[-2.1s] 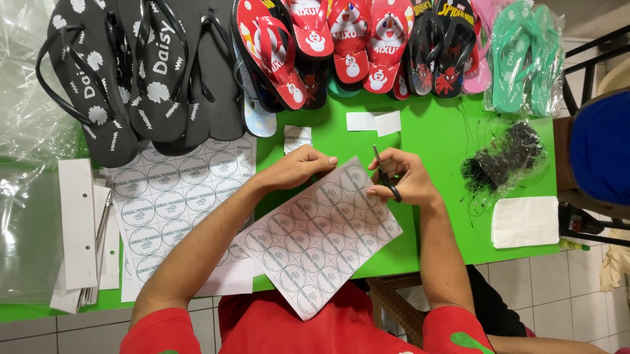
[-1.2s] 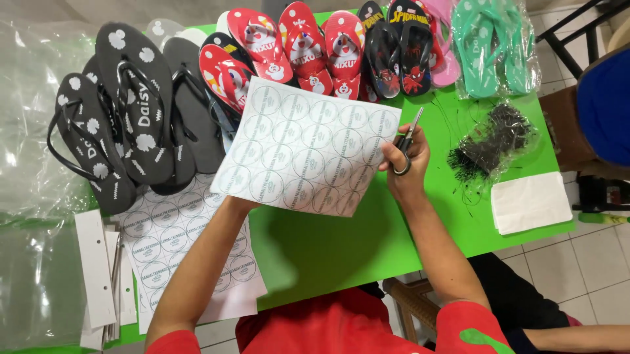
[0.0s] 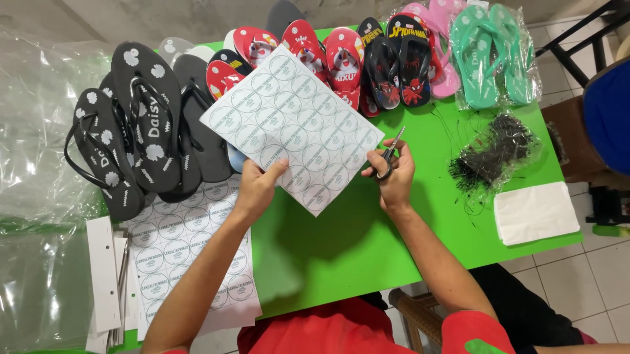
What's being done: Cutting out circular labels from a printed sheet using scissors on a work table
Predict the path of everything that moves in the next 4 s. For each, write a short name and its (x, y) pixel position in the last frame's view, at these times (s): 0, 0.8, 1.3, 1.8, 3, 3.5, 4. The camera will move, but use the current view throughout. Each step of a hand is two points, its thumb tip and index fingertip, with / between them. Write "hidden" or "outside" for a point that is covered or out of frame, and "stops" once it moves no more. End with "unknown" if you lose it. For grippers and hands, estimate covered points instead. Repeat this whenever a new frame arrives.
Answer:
printed sheet of circular labels: (292, 130) (292, 123) (314, 125) (300, 131) (295, 95) (267, 87) (266, 91)
black-handled scissors: (390, 153) (370, 165) (377, 168) (377, 170) (358, 151) (367, 136) (352, 152)
left hand: (283, 164)/(287, 163) (228, 153)/(227, 140) (304, 209)/(303, 188) (327, 206)/(322, 183) (344, 153)/(327, 142) (318, 134)/(326, 147) (335, 139)/(326, 140)
right hand: (371, 151)/(387, 143) (348, 174)/(361, 158) (358, 173)/(369, 158) (359, 178)/(369, 162) (342, 157)/(354, 143) (350, 135)/(364, 128) (331, 161)/(344, 147)

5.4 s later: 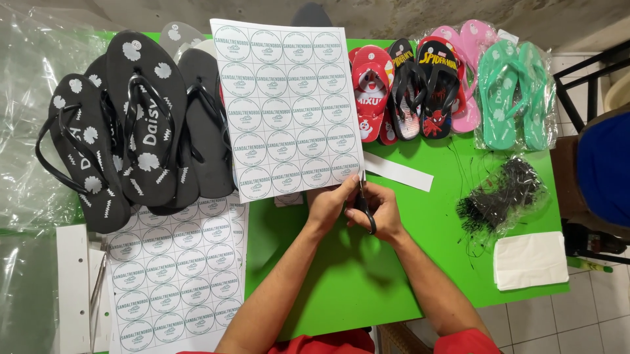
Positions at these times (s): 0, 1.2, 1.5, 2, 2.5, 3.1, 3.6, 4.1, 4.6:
left hand: (355, 179)/(352, 203) (359, 189)/(355, 207) (357, 183)/(354, 195) (359, 173)/(356, 191) (358, 167)/(357, 188) (359, 165)/(356, 181) (359, 159)/(357, 174) (358, 160)/(350, 166) (357, 162)/(353, 168)
right hand: (344, 212)/(348, 200) (345, 210)/(349, 200) (344, 211)/(351, 197) (345, 211)/(358, 173) stops

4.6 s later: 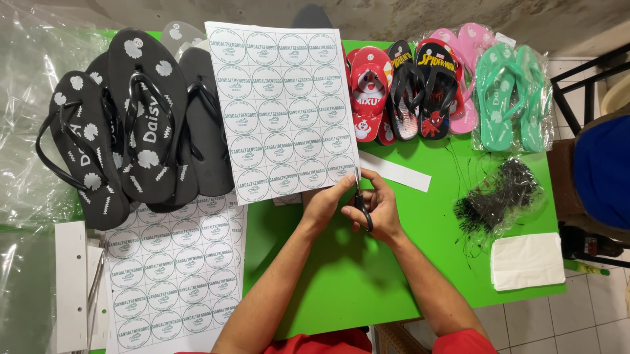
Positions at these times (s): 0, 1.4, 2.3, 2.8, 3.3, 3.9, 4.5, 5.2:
left hand: (356, 162)/(352, 168) (361, 159)/(353, 176) (351, 169)/(346, 161) (353, 172)/(346, 164) (353, 171)/(347, 164) (347, 171)/(345, 163) (347, 172)/(344, 163) (350, 176)/(342, 166)

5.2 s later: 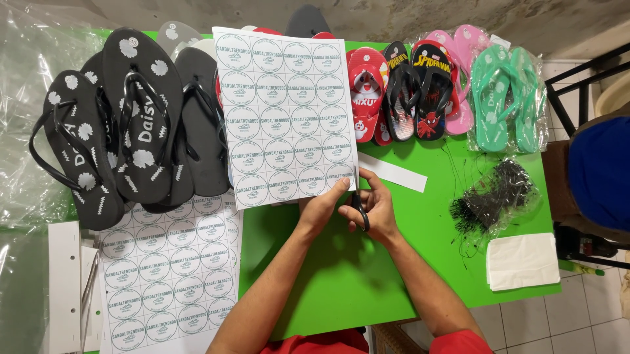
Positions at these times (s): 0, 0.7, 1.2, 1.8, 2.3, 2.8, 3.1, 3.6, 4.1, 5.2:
left hand: (346, 176)/(339, 166) (349, 174)/(344, 170) (349, 174)/(345, 170) (349, 171)/(343, 171) (351, 172)/(346, 171) (350, 173)/(344, 170) (348, 172)/(346, 171) (366, 177)/(364, 184) (354, 172)/(358, 183) (352, 173)/(353, 180)

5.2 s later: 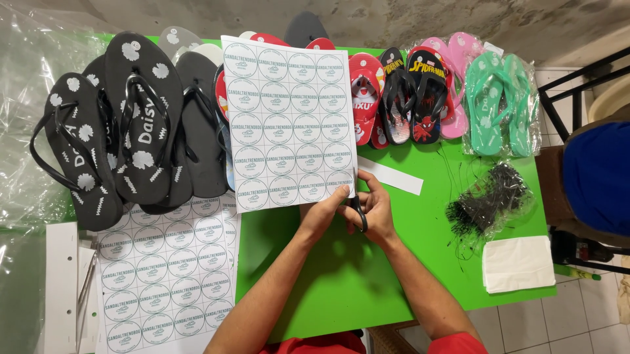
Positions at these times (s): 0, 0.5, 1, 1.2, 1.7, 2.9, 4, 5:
left hand: (350, 175)/(350, 183) (349, 175)/(348, 181) (347, 175)/(344, 180) (344, 179)/(330, 174) (348, 180)/(341, 174) stops

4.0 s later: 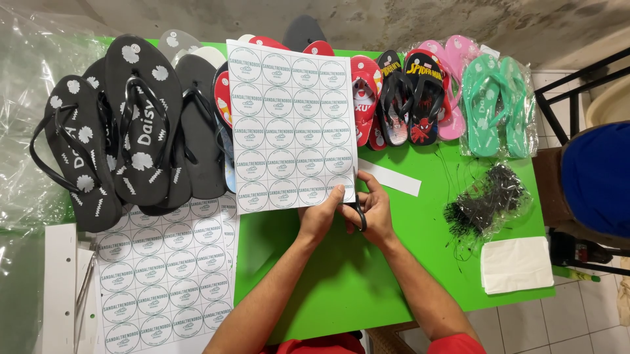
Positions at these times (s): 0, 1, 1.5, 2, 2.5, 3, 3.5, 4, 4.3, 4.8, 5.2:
left hand: (345, 184)/(336, 178) (347, 187)/(337, 176) (346, 188)/(334, 176) (348, 187)/(336, 177) (348, 186)/(338, 181) (349, 192)/(338, 186) (346, 184)/(335, 182) (343, 185)/(335, 182) (346, 190)/(335, 185) (342, 181)/(337, 183) (348, 191)/(341, 190)

